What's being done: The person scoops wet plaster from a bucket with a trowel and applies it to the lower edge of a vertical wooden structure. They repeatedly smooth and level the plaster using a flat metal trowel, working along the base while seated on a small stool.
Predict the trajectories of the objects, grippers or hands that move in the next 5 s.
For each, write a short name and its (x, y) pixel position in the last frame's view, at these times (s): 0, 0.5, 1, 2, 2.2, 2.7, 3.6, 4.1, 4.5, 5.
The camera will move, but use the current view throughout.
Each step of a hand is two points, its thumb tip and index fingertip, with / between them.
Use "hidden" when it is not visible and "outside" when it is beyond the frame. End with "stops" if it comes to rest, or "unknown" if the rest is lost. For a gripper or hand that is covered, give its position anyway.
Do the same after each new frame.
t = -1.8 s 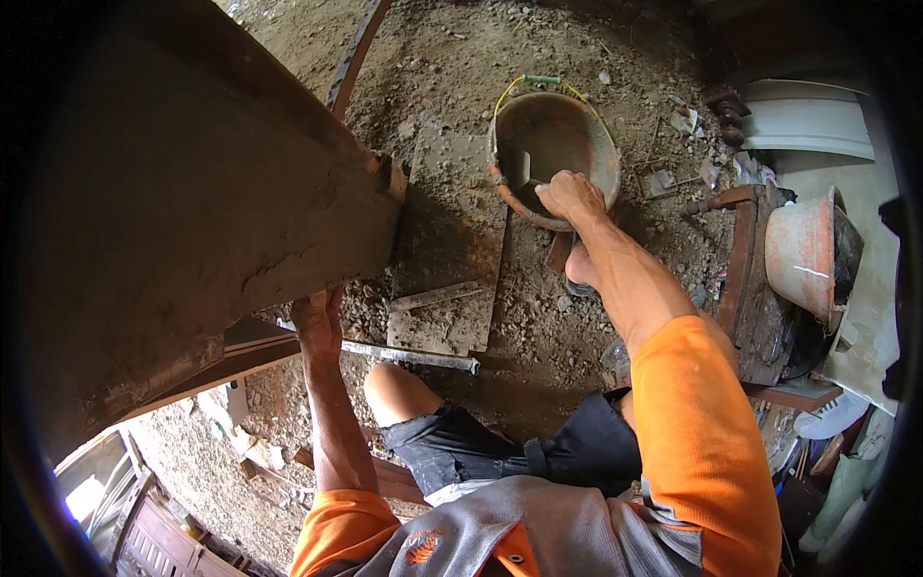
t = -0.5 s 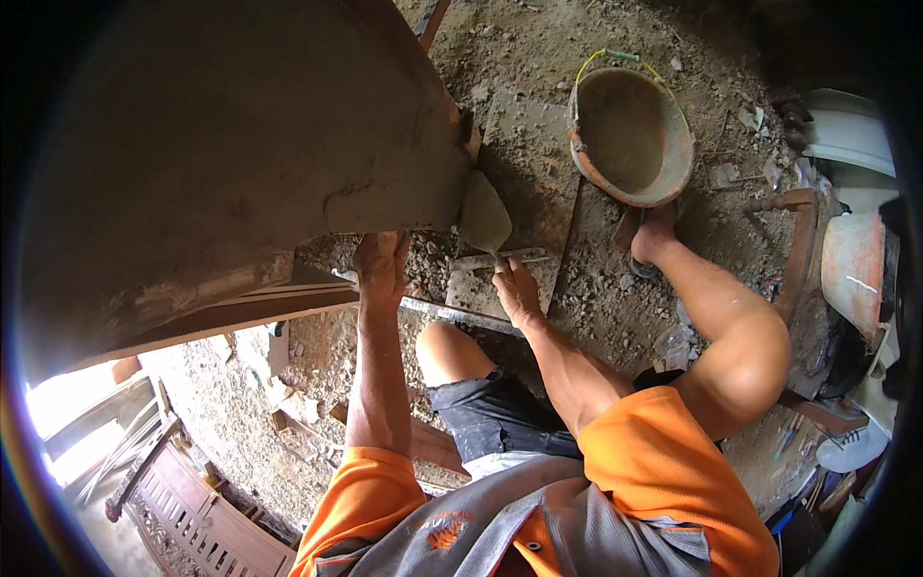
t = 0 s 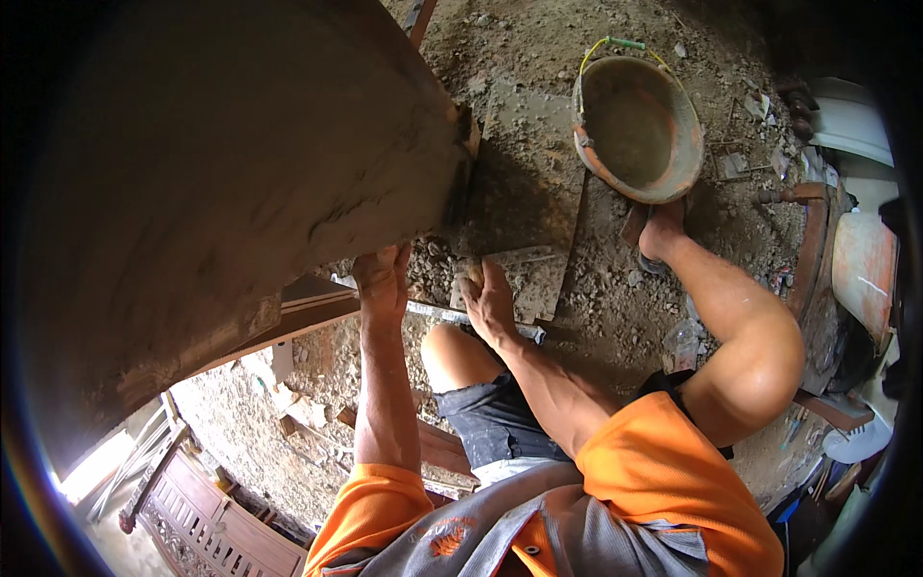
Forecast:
pointed trowel with wooden handle: (469, 255) (480, 238) (487, 247) (463, 259) (452, 260) (476, 269) (462, 269) (452, 268) (456, 275) (442, 287)
right hand: (464, 276)/(477, 268) (472, 258)/(483, 256) (480, 274)/(492, 264) (454, 274)/(466, 272) (439, 286)/(453, 282) (465, 300)/(475, 291) (460, 287)/(467, 273) (446, 293)/(463, 274) (451, 302)/(458, 295) (439, 326)/(444, 304)

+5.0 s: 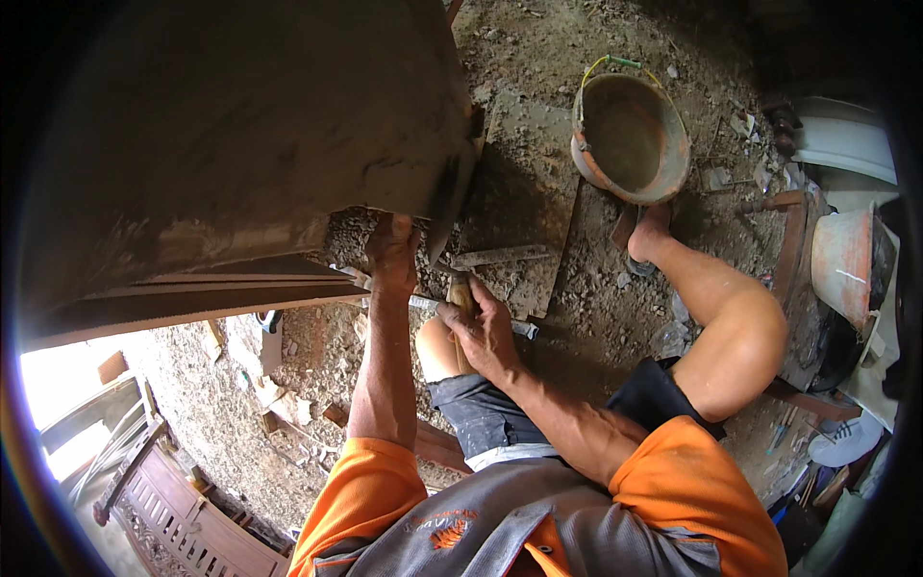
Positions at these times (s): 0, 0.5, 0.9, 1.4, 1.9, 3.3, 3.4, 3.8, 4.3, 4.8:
pointed trowel with wooden handle: (448, 270) (462, 264) (430, 295) (449, 266) (465, 261) (481, 226) (481, 224) (490, 222) (486, 243) (470, 233)
right hand: (443, 307)/(449, 287) (452, 302)/(462, 275) (430, 328)/(437, 302) (440, 293)/(445, 275) (460, 295)/(469, 268) (478, 247)/(482, 242) (479, 246)/(483, 240) (485, 255)/(487, 228) (478, 283)/(483, 241) (462, 271)/(466, 237)

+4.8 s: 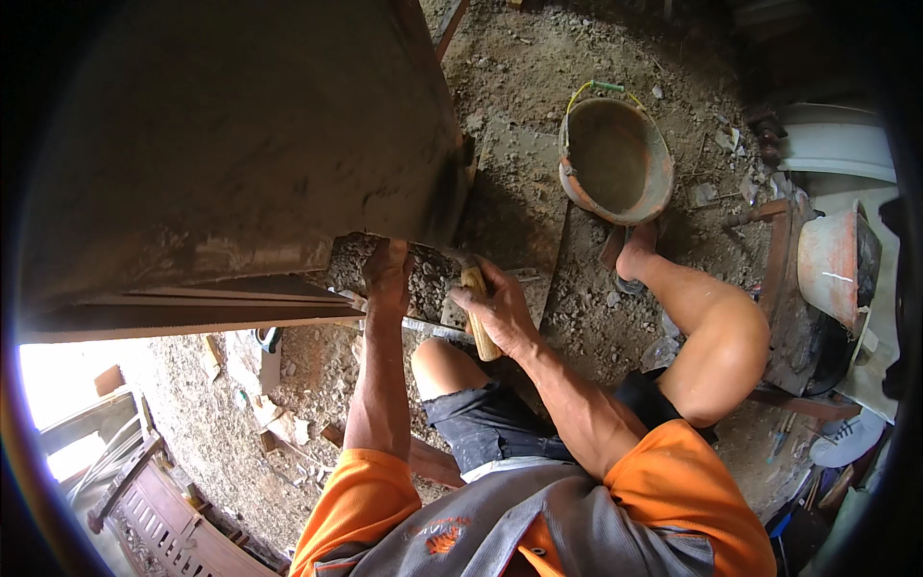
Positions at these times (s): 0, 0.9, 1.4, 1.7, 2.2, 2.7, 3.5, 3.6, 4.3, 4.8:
pointed trowel with wooden handle: (461, 257) (460, 261) (434, 271) (408, 314) (438, 275) (580, 216) (659, 181) stops
flat rectangular metal trowel: (867, 260) (867, 260) (867, 260) (867, 260) (867, 260) (867, 260) (867, 260) (867, 260) (867, 260) (853, 240)
left hand: (396, 236)/(392, 226) (395, 237)/(395, 225) (399, 238)/(402, 228) (402, 238)/(403, 228) (403, 240)/(405, 228) (383, 237)/(389, 228) (372, 248)/(373, 236) (370, 252)/(373, 238) (360, 238)/(360, 231) (352, 232)/(357, 228)
right hand: (454, 292)/(458, 260) (455, 306)/(457, 263) (418, 306)/(439, 276) (417, 338)/(425, 313) (427, 308)/(446, 276) (567, 235)/(573, 232) (683, 200)/(681, 200) (681, 201)/(684, 201) (888, 273)/(894, 276) (838, 264)/(839, 266)

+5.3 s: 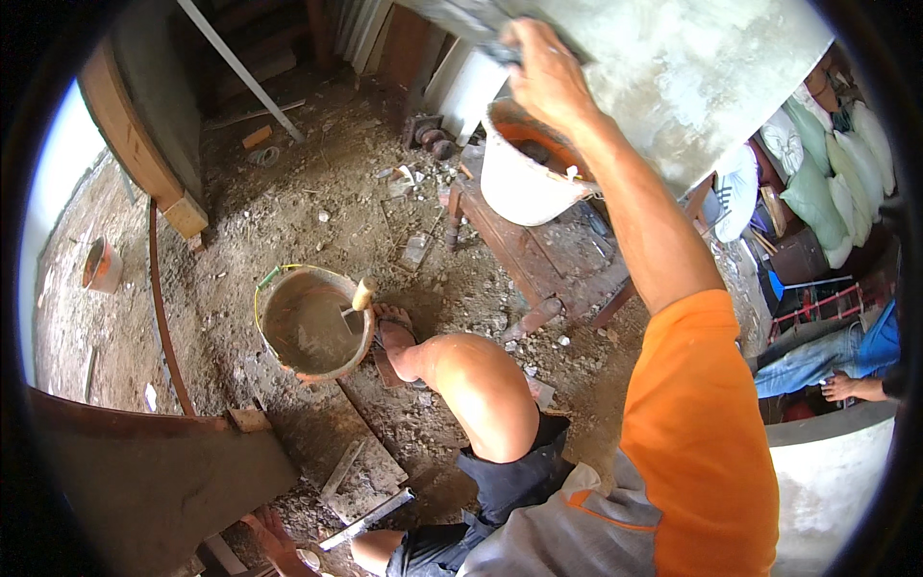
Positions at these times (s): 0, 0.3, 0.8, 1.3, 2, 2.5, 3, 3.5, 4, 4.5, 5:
flat rectangular metal trowel: (483, 25) (284, 178) (332, 310) (379, 318) (323, 348) (319, 355) (339, 451) (311, 480) (320, 471) (317, 474) (310, 481)
left hand: (241, 518)/(244, 512) (239, 516)/(243, 509) (250, 520)/(249, 505) (252, 518)/(253, 507) (259, 522)/(256, 512) (261, 526)/(255, 515) (259, 515)/(256, 504) (254, 508)/(257, 496) (264, 511)/(256, 503) stops
right hand: (512, 72)/(505, 40) (324, 140)/(298, 130) (316, 290)/(319, 280) (357, 316)/(361, 312) (317, 336)/(308, 342) (324, 352)/(317, 356) (341, 447)/(330, 457) (316, 491)/(311, 485) (322, 482)/(317, 476) (316, 482)/(311, 475) (309, 490)/(301, 483)

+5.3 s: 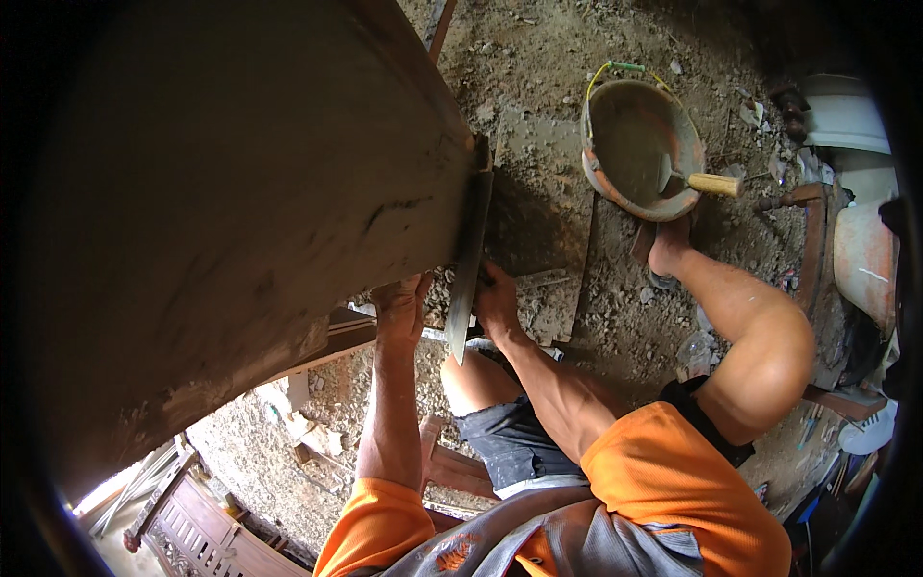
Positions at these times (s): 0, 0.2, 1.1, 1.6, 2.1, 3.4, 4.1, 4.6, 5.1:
flat rectangular metal trowel: (469, 263) (461, 267) (430, 333) (463, 340) (637, 168) (628, 163) (633, 202) (521, 304) (469, 341)
left hand: (410, 267)/(403, 249) (409, 262)/(408, 249) (415, 265)/(404, 249) (413, 271)/(401, 254) (403, 264)/(391, 249) (396, 278)/(374, 260) (395, 271)/(384, 256) (409, 259)/(401, 246) (414, 262)/(401, 240)
right hand: (467, 280)/(462, 265) (463, 284)/(459, 272) (432, 349)/(427, 346) (467, 344)/(464, 334) (650, 157)/(634, 153) (666, 156)/(643, 152) (640, 203)/(621, 195) (525, 309)/(511, 303) (477, 353)/(471, 335)

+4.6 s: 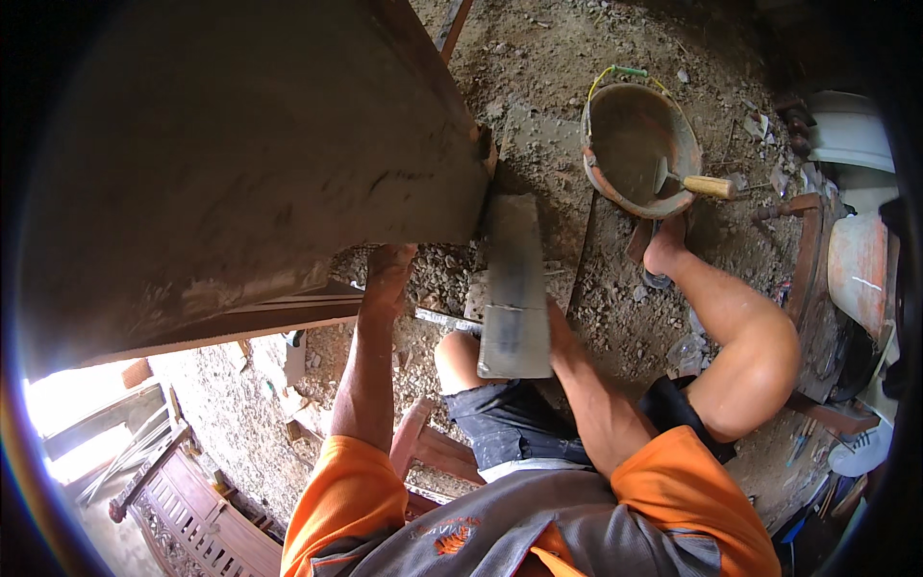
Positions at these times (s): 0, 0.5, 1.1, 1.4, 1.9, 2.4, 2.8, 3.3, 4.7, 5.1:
flat rectangular metal trowel: (515, 288) (463, 322) (474, 255) (470, 261) (459, 271) (462, 253) (456, 267) (468, 259) (459, 248) (424, 248)
left hand: (411, 239)/(405, 229) (415, 242)/(405, 222) (411, 247)/(396, 231) (411, 253)/(394, 235) (405, 252)/(394, 237) (405, 255)/(392, 239) (404, 251)/(395, 237) (408, 253)/(388, 237) (417, 242)/(412, 228) (420, 251)/(420, 242)
right hand: (518, 294)/(505, 288) (470, 333)/(465, 316) (473, 266)/(470, 255) (468, 269)/(467, 253) (456, 289)/(455, 270) (461, 268)/(459, 252) (456, 283)/(452, 264) (464, 263)/(461, 249) (454, 259)/(452, 243) (425, 286)/(414, 258)

